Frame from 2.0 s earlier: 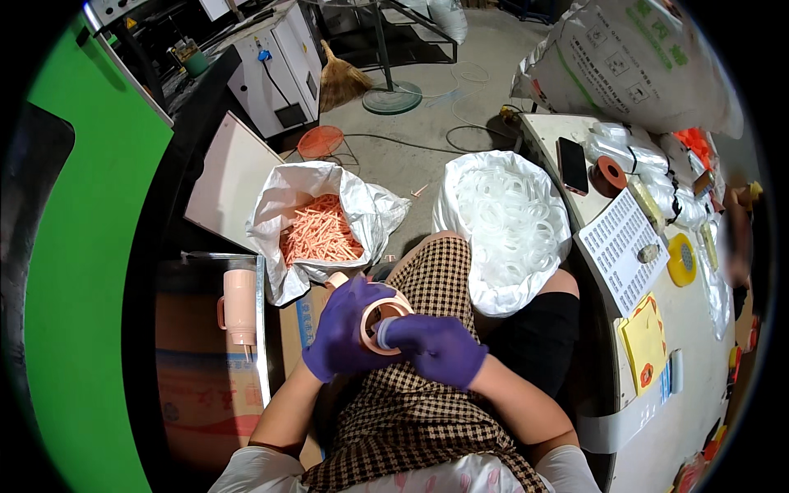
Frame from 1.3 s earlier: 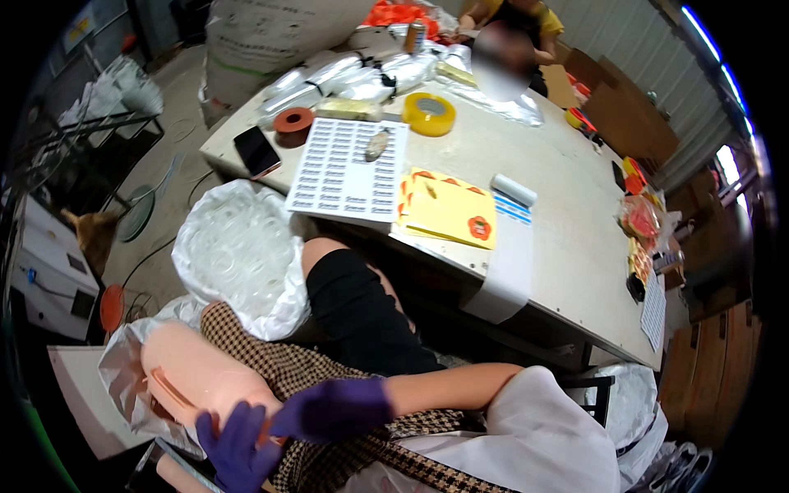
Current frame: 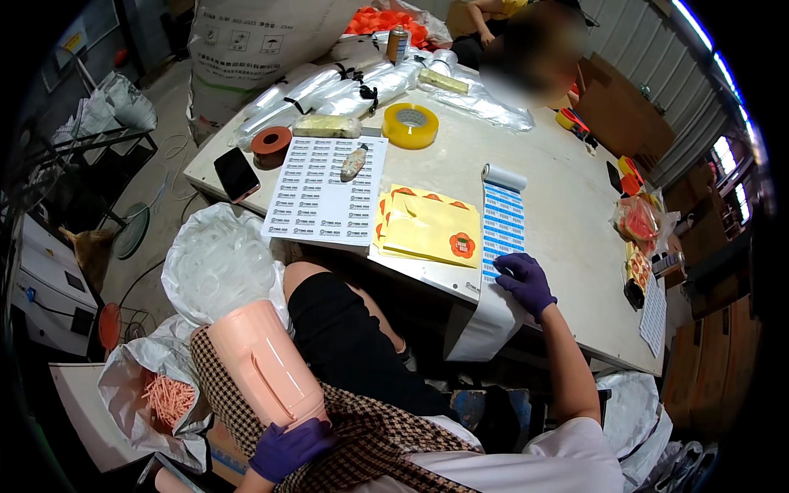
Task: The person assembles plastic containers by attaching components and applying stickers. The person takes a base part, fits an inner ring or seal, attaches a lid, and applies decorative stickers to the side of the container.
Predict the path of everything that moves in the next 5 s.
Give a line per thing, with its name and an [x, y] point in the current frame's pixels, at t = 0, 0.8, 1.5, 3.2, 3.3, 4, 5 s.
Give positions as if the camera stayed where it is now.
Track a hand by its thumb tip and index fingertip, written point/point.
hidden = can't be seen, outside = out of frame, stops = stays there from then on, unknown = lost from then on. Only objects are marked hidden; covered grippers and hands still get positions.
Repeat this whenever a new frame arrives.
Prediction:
pink plastic jug: [266, 366] [279, 362] [274, 363] [290, 378] [292, 376] [279, 370] [279, 370]
orange flower sticker: [462, 245] [462, 245] [462, 245] [462, 245] [462, 245] hidden [278, 378]
left hand: [313, 443]/[330, 437] [323, 442]/[346, 435] [312, 431]/[343, 427] [246, 317]/[248, 313] [250, 314]/[252, 309] [447, 247]/[456, 217] [187, 344]/[175, 308]
right hand: [494, 283]/[495, 262] [463, 288]/[470, 282] [499, 284]/[504, 267] [457, 263]/[460, 240] [465, 246]/[471, 221] [460, 233]/[466, 224] [282, 362]/[259, 312]

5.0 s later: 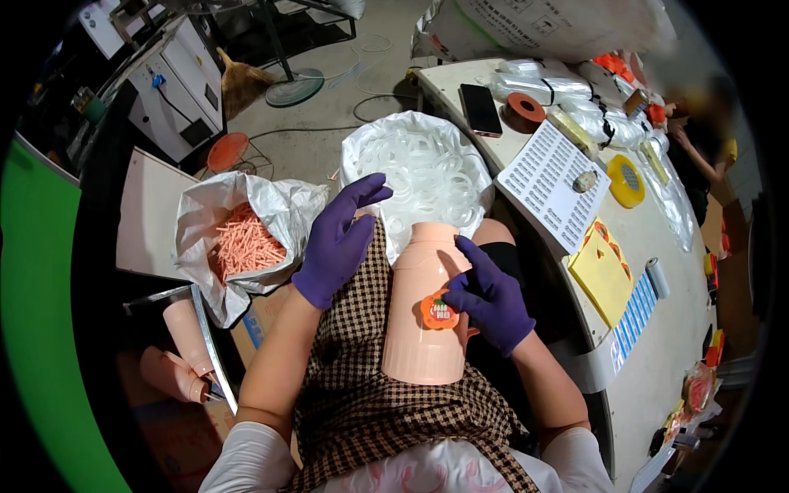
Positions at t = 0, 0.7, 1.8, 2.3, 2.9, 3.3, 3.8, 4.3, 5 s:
pink plastic jug: [427, 306] [420, 312] [437, 325] [437, 325] [429, 317] [429, 320] [434, 311] [582, 263] hidden
small utility knife: [584, 181] [584, 181] [561, 243] [529, 269] [473, 310] [477, 315] [550, 244] [600, 182] [600, 182]
yellow sticker backing sheet: [602, 276] [602, 276] [602, 276] [602, 276] [602, 276] [602, 276] [602, 276] [574, 304] [534, 338]
orange flower sticker: [440, 311] [443, 340] hidden hidden hidden hidden hidden hidden hidden
left hand: [370, 220]/[380, 178] [423, 245]/[413, 250] [526, 228]/[539, 216] [539, 225]/[547, 221] [430, 295]/[424, 302] [442, 293]/[418, 294] [426, 375]/[418, 319] [442, 364]/[458, 314] [390, 350]/[399, 339]
right hand: [450, 298]/[459, 241] [510, 314]/[535, 282] [565, 250]/[567, 237] [596, 215]/[592, 207] [473, 323]/[453, 295] [474, 324]/[453, 298] [549, 225]/[562, 179] [613, 292]/[613, 279] [561, 329]/[556, 337]

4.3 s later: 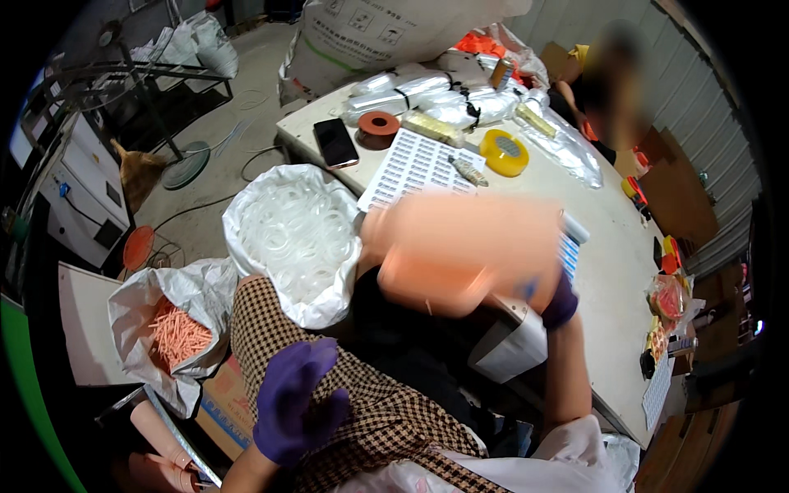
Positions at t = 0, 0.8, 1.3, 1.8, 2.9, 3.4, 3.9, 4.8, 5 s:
pink plastic jug: [158, 431] [158, 431] [158, 431] [146, 448] [206, 414] [154, 337] [110, 348] [212, 397] [213, 399]
yellow sticker backing sheet: [473, 285] [446, 334] hidden hidden hidden hidden hidden hidden hidden
translucent seal ring: hidden hidden hidden hidden hidden hidden hidden [264, 374] [240, 401]
left hand: [342, 396]/[326, 350] [314, 396]/[316, 384] [198, 483]/[209, 484] [181, 467]/[164, 467] [277, 401]/[239, 389] [165, 333]/[119, 317] [118, 340]/[70, 338] [257, 396]/[213, 370] [265, 397]/[221, 367]
right hand: [504, 263]/[501, 251] [471, 315]/[470, 324] [471, 319]/[476, 310] [472, 316]/[464, 304] [284, 414]/[270, 413] [209, 376]/[169, 345] [326, 246]/[323, 243] [276, 384]/[266, 373] [259, 404]/[243, 404]

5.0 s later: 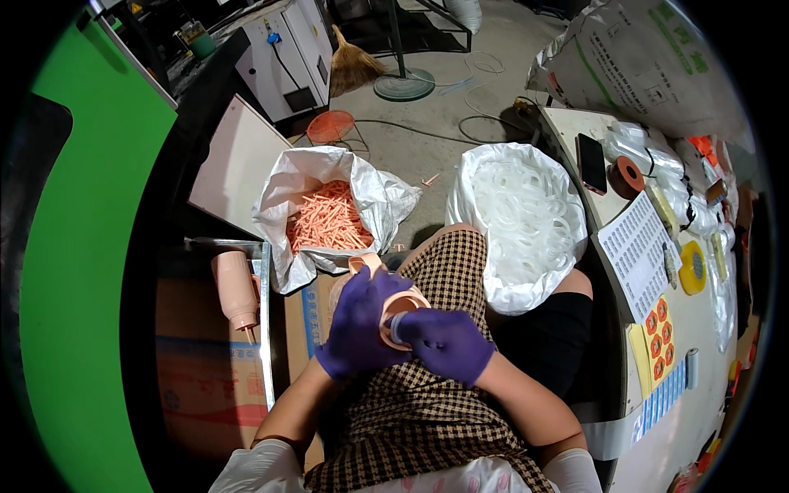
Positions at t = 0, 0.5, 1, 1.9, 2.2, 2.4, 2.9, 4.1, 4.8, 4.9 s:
pink plastic jug: [387, 313] [414, 301] [510, 324] [510, 324] [509, 326] [505, 324] [525, 329] stops
small utility knife: [669, 265] [669, 265] [669, 265] [669, 265] [669, 265] [669, 265] [669, 265] [658, 353] [610, 360] [600, 361]
orange flower sticker: [655, 346] [655, 346] [655, 346] [655, 346] [655, 346] [655, 346] [655, 346] [655, 346] [708, 328] [629, 349]
blue barcode sticker: hidden hidden hidden [564, 302] [552, 295] [550, 291] [531, 392] hidden hidden hidden
left hand: [421, 340]/[408, 288] [432, 339]/[431, 299] [441, 394]/[464, 401] [463, 378]/[482, 399] [461, 390]/[485, 417] [465, 375]/[478, 399] [486, 269]/[481, 232] [627, 385]/[647, 359] [627, 337]/[635, 324] [602, 275]/[612, 260]
right hand: [413, 342]/[399, 333] [396, 346]/[397, 337] [626, 430]/[643, 425] [577, 302]/[577, 304] [558, 293]/[562, 292] [554, 289]/[565, 284] [511, 379]/[495, 376] [655, 361]/[659, 354] [677, 366]/[693, 348] [614, 382]/[630, 359]

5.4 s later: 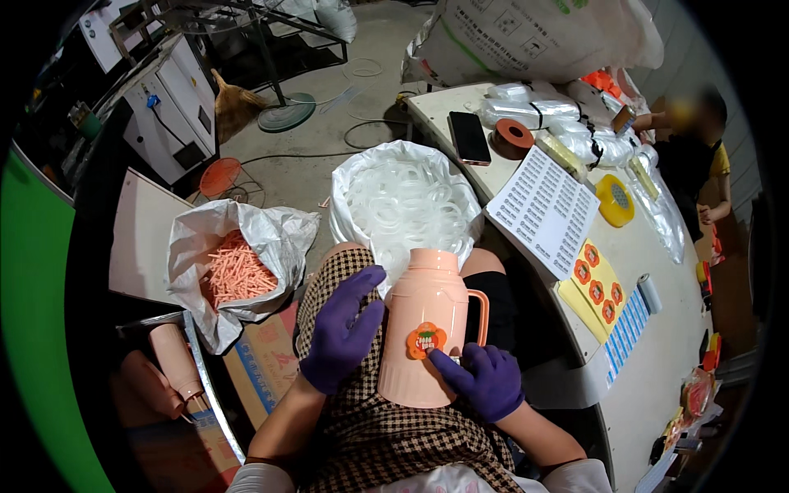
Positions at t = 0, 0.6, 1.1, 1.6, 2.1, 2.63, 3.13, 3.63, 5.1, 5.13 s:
pink plastic jug: [425, 328] [433, 328] [428, 345] [435, 352] [432, 356] [432, 356] [432, 356] [422, 343] hidden hidden
small utility knife: [456, 357] [469, 370] [479, 380] hidden hidden hidden hidden [465, 340] hidden hidden
orange flower sticker: [427, 340] [426, 345] [414, 370] hidden hidden hidden hidden hidden hidden hidden
left hand: [378, 307]/[378, 276] [420, 325]/[414, 279] [403, 264]/[403, 267] [451, 259]/[447, 248] [511, 244]/[549, 219] [524, 245]/[540, 218] [521, 234]/[552, 204] [415, 325]/[418, 334] [342, 355]/[347, 332] [321, 342]/[325, 320]
right hand: [451, 368]/[429, 350] [438, 388]/[428, 354] [470, 390]/[473, 359] [559, 286]/[560, 271] [547, 279]/[547, 270] [551, 277]/[549, 269] [568, 248]/[565, 229] [459, 351]/[440, 337] [645, 313]/[636, 289] [654, 306]/[645, 282]

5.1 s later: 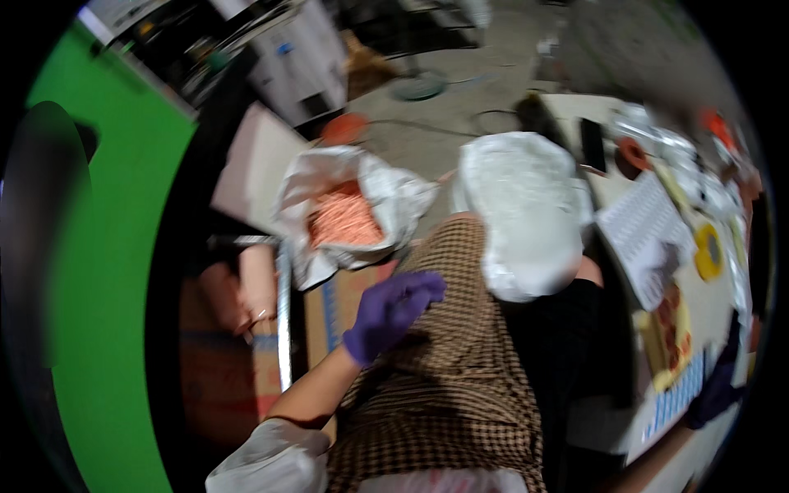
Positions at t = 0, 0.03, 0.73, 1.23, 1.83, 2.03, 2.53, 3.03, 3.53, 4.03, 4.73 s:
pink plastic jug: [258, 282] [258, 282] [238, 293] [367, 314] [350, 218] [300, 173] [312, 192] [338, 232] [403, 283] [451, 272] [543, 318]
left hand: [421, 298]/[431, 280] [405, 285]/[413, 267] [227, 317]/[239, 314] [384, 339]/[356, 296] [350, 218]/[312, 179] [292, 174]/[234, 150] [309, 201]/[264, 175] [356, 253]/[324, 209] [413, 319]/[392, 266] [429, 346]/[435, 326] [470, 370]/[496, 375]
right hand: [698, 345]/[697, 318] [707, 341]/[706, 315] [647, 336]/[649, 317] [422, 367]/[397, 355] [410, 281]/[394, 238] [513, 199]/[513, 188] [515, 188]/[519, 186] [477, 267]/[481, 247] [395, 307]/[389, 302] [512, 376]/[515, 359] [644, 418]/[648, 420]

